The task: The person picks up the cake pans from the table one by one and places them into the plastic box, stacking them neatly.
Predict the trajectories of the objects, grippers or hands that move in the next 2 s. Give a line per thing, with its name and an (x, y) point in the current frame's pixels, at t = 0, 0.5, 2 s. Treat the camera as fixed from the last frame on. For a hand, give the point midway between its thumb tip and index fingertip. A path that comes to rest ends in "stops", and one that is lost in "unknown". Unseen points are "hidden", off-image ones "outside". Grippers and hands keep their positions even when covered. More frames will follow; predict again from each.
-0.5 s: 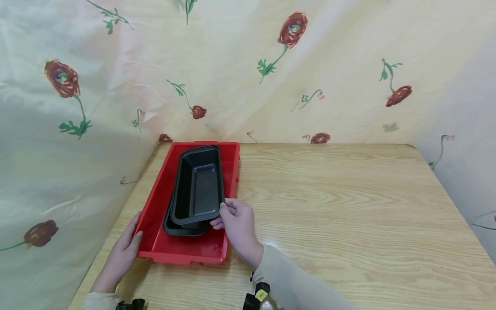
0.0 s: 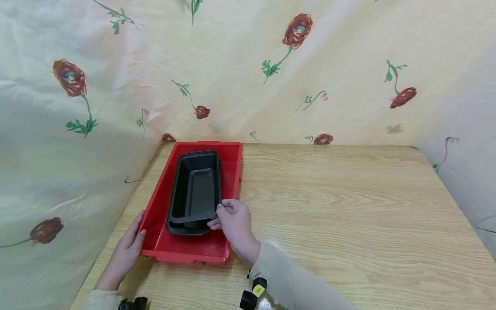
right hand: (225, 203) (221, 205) (221, 215)

